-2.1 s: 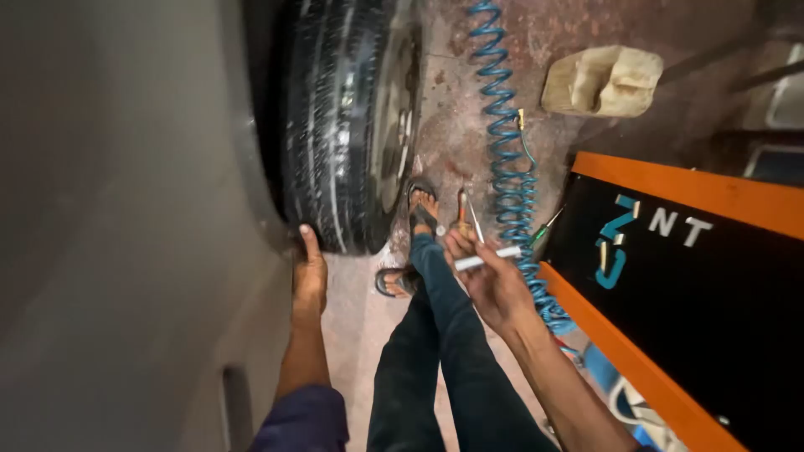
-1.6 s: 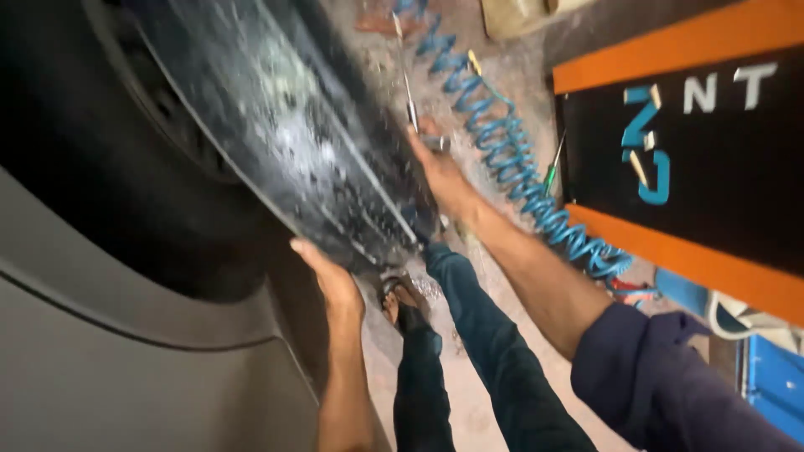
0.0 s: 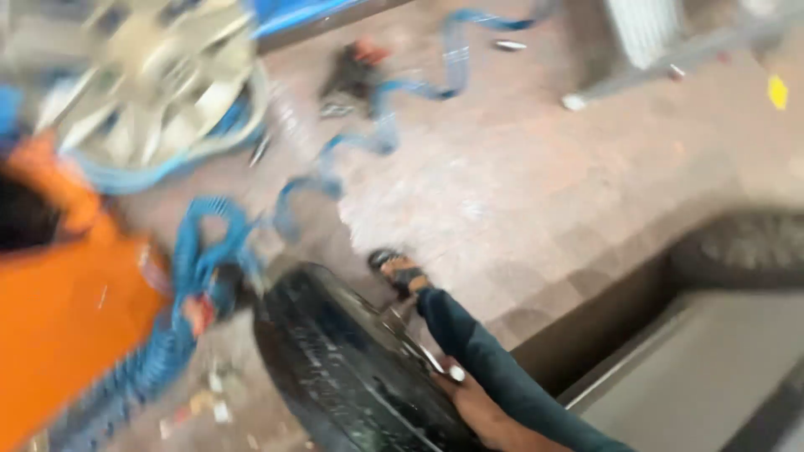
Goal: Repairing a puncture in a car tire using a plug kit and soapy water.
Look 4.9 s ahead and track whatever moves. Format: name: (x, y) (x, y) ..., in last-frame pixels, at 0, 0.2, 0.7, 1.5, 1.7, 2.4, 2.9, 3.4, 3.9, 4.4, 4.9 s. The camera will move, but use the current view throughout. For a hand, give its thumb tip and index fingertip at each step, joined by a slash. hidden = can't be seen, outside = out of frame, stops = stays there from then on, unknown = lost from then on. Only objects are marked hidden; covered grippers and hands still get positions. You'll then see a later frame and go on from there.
black car tire on steel rim: (358, 370) (416, 346) (514, 238) (565, 197) (568, 197) (578, 177) (586, 180) (587, 178) (578, 181) (565, 191) (559, 193)
metal T-handle plug insertion tool: (442, 367) (497, 350) (590, 267) (616, 255) (616, 256) (703, 313) (680, 303) (684, 288) (694, 255) (673, 256) (668, 272)
brown tire plug strip: hidden hidden (601, 219) (640, 213) (640, 215) (642, 241) (626, 239) (631, 229) (651, 212) (641, 214) (636, 228)
left hand: (349, 437)/(369, 414) (365, 358)/(388, 348) (506, 189)/(507, 210) (644, 233)/(614, 156) (645, 222)/(621, 157) (627, 195)/(607, 154) (631, 202)/(607, 159) (631, 202)/(608, 160) (621, 207)/(597, 166) (602, 222)/(582, 175) (584, 232)/(566, 182)
right hand: (431, 366)/(432, 364) (488, 351)/(479, 349) (585, 255)/(568, 250) (614, 246)/(605, 251) (615, 246)/(603, 252) (686, 296)/(674, 292) (664, 282)/(651, 284) (666, 268)/(655, 269) (684, 246)/(674, 242) (682, 266)/(663, 245) (660, 256)/(642, 257)

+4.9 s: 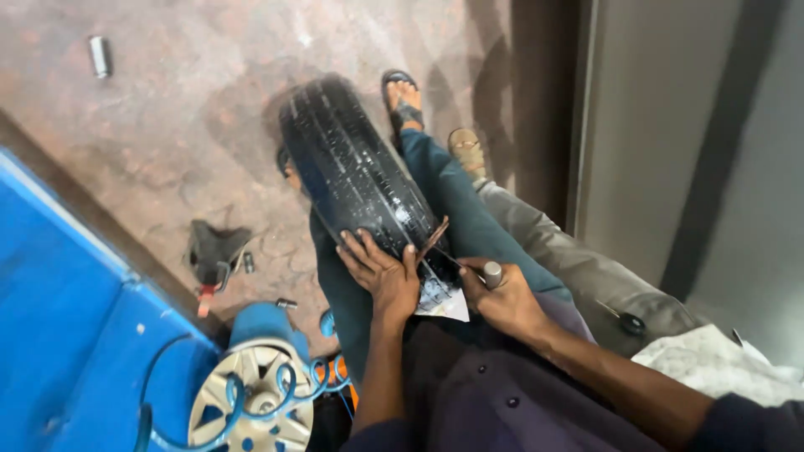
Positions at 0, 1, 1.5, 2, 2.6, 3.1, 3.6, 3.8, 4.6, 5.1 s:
black car tire on steel rim: (364, 186) (367, 216) stops
metal T-handle plug insertion tool: (480, 270) (489, 287) (470, 282) (463, 291) (455, 288) (452, 296) (449, 291) (451, 288) (455, 290) (449, 288)
brown tire plug strip: (432, 240) (437, 262) (434, 261) (442, 268) (432, 273) (426, 273) (431, 265) stops
left hand: (411, 252)/(357, 236) (514, 274)/(464, 285) (480, 259)/(468, 263) (462, 279)/(461, 267) (480, 278)/(466, 287) (459, 283)/(455, 280) (450, 281)/(457, 274) (455, 275)/(461, 277) (471, 284)/(459, 290) (450, 276)/(453, 272)
right hand: (462, 275)/(456, 269) (472, 306)/(476, 283) (470, 302)/(457, 274) (481, 305)/(483, 295) (456, 304)/(464, 281) (458, 316)/(460, 301) (468, 307)/(471, 296) (471, 311)/(479, 299) (444, 319)/(455, 288) (471, 300)/(473, 288)

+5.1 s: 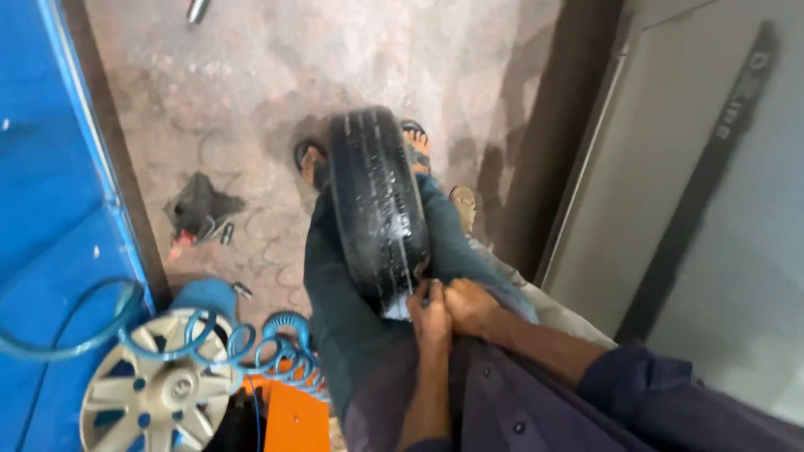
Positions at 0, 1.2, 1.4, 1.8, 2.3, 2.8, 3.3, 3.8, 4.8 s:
brown tire plug strip: (421, 266) (431, 264) (430, 258) (431, 262) (432, 264) (435, 258) stops
left hand: (435, 278)/(436, 279) (445, 276)/(448, 278) (443, 272)/(446, 273) (442, 273)/(445, 271) (440, 276)/(437, 264) (443, 271)/(441, 262) stops

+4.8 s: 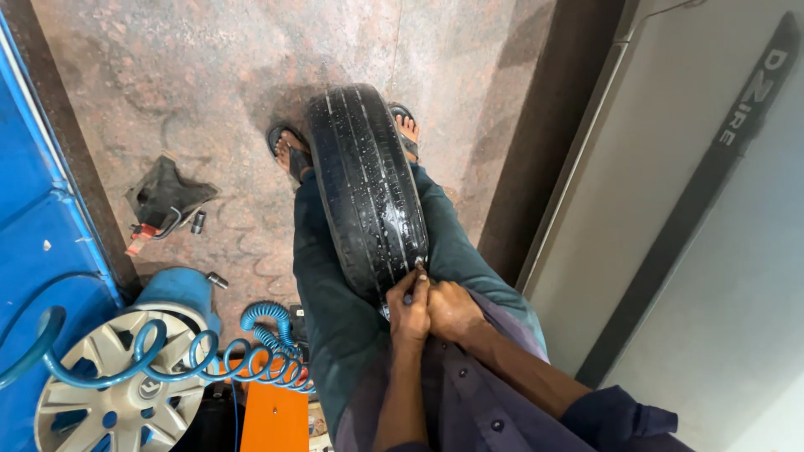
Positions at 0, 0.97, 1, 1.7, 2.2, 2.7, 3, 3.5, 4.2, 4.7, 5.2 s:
black car tire on steel rim: (368, 195) (366, 195) (366, 193) (365, 175) (308, 148) (368, 182) (356, 172) (352, 187) (354, 200) (355, 209) (351, 210)
metal T-handle plug insertion tool: (412, 293) (420, 284) (421, 283) (436, 261) (575, 225) (520, 220) (449, 218) (434, 250) (437, 270) (437, 279) (432, 283)
brown tire plug strip: (420, 264) hidden hidden hidden hidden hidden (372, 270) stops
left hand: (424, 276)/(425, 267) (389, 250)/(389, 260) (378, 247)/(368, 253) (412, 240)/(325, 232) (379, 248)/(304, 249) (397, 203)/(307, 180) (383, 185)/(304, 150) (391, 213)/(350, 177) (436, 230)/(447, 200) (440, 245)/(439, 234) (438, 251)/(438, 241)
right hand: (422, 309)/(428, 303) (415, 293)/(415, 269) (417, 294)/(418, 265) (434, 284)/(439, 284) (565, 274)/(582, 305) (510, 241)/(513, 237) (430, 225)/(430, 229) (425, 246)/(422, 246) (429, 270)/(429, 268) (425, 279)/(427, 277) (421, 284)/(422, 282)

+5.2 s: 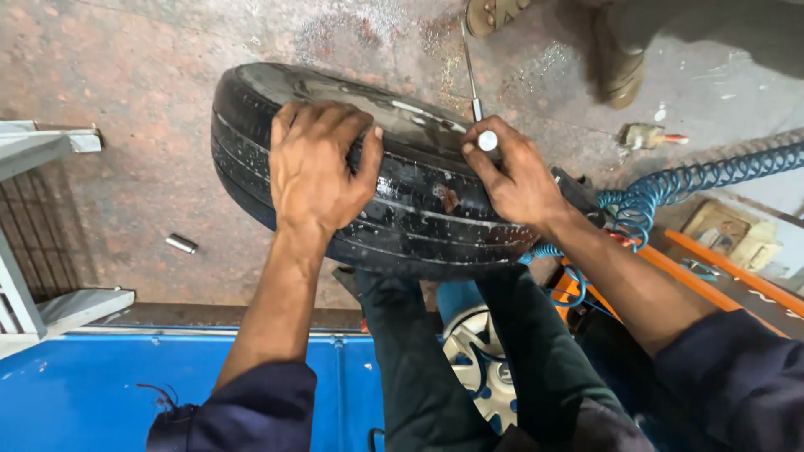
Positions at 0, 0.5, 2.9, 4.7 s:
black car tire on steel rim: (374, 173) (421, 160) (787, 183) outside
metal T-handle plug insertion tool: (481, 123) (506, 109) hidden hidden
blue coiled air hose with brass chuck: hidden hidden outside (699, 214)
left hand: (375, 134)/(367, 121) (394, 116)/(385, 108) unknown
right hand: (470, 151)/(473, 141) (496, 141)/(503, 121) (772, 228)/(765, 195) (705, 215)/(698, 211)

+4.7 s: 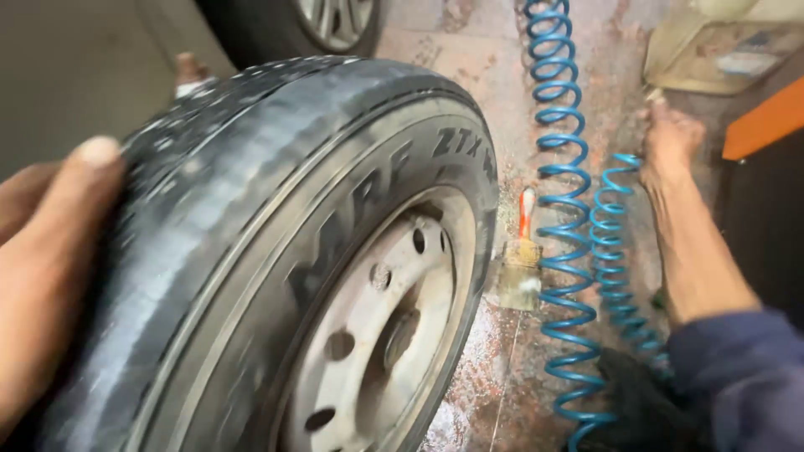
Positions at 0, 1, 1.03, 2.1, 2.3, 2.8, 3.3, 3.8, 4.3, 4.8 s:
black car tire on steel rim: (295, 257) (248, 304) (249, 302) (295, 243) (274, 242) (217, 223) (203, 289) (163, 345) (71, 385) (17, 397)
blue coiled air hose with brass chuck: (655, 100) (447, 236) (445, 235) (441, 243) (440, 246) (446, 238) (449, 236) (447, 233) (470, 245) (472, 242)
left hand: (79, 146)/(126, 190) (28, 119)/(32, 157) (33, 122)/(34, 158) (211, 197)/(237, 195) (208, 236)/(202, 224) (174, 179)/(56, 114) (180, 166)/outside (161, 145)/outside (128, 177)/outside (111, 225)/outside
right hand: (653, 110)/(646, 122) (449, 249)/(446, 229) (446, 252)/(444, 233) (444, 256)/(441, 276) (443, 264)/(438, 285) (448, 244)/(452, 274) (456, 245)/(459, 275) (445, 237)/(464, 277) (456, 251)/(478, 272) (458, 252)/(485, 260)

